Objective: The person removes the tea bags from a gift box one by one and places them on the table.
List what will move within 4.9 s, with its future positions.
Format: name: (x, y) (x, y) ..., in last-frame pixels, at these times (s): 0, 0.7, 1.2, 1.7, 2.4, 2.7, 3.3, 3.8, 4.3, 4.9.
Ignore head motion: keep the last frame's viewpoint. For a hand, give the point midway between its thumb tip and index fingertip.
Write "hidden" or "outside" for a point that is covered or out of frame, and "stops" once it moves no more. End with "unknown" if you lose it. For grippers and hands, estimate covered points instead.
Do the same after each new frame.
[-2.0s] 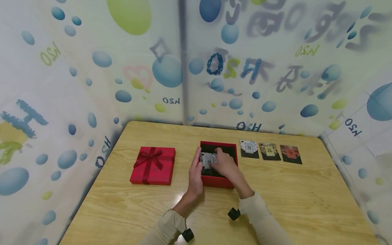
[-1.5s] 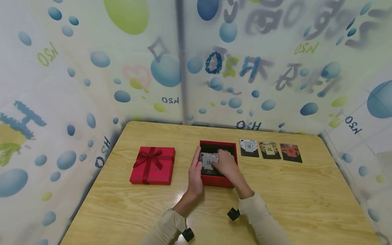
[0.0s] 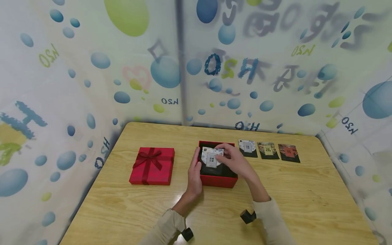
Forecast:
white and black tea bag: (211, 161) (235, 155) (250, 155) (253, 163) (253, 170) stops
right hand: (212, 154) (238, 148) (251, 148) (254, 156) (254, 162) (254, 164) (254, 165) (255, 165) (257, 166) (239, 151)

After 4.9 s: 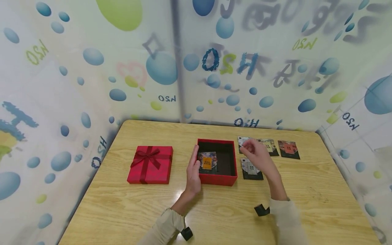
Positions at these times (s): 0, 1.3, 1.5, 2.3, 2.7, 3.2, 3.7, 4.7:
tea bag with orange label: (208, 162) (206, 162) (207, 161) (205, 158) (205, 158) (205, 157) (208, 156) (225, 149)
right hand: (238, 149) (205, 159) (206, 156) (202, 155) (202, 154) (202, 153) (207, 148) (228, 142)

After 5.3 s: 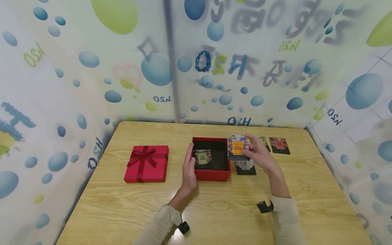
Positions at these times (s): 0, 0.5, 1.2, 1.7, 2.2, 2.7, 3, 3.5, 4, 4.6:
tea bag with orange label: (238, 148) (243, 150) (257, 154) (263, 157) (265, 161) (266, 162) (265, 162) (263, 164) stops
right hand: (241, 142) (248, 144) (261, 148) (267, 153) (269, 157) (272, 158) (273, 158) (265, 153) (244, 148) (218, 151)

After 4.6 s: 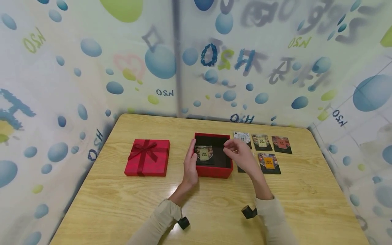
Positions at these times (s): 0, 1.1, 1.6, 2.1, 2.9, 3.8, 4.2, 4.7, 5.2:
tea bag with pale green label: (205, 154) (204, 155) (204, 155) (203, 152) (203, 151) (206, 149) (220, 146) (236, 145) (249, 149)
right hand: (221, 148) (202, 152) (203, 149) (201, 148) (202, 146) (210, 142) (227, 139) (243, 140) (258, 143)

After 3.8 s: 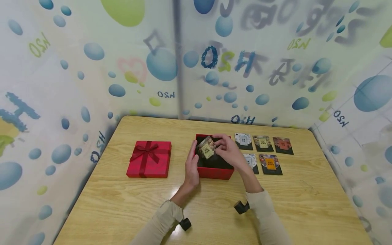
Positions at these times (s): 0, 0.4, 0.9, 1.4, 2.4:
tea bag with pale green label: (208, 150) (221, 147) (237, 146) (251, 150) (289, 160)
right hand: (211, 143) (228, 140) (244, 141) (259, 144) (295, 157)

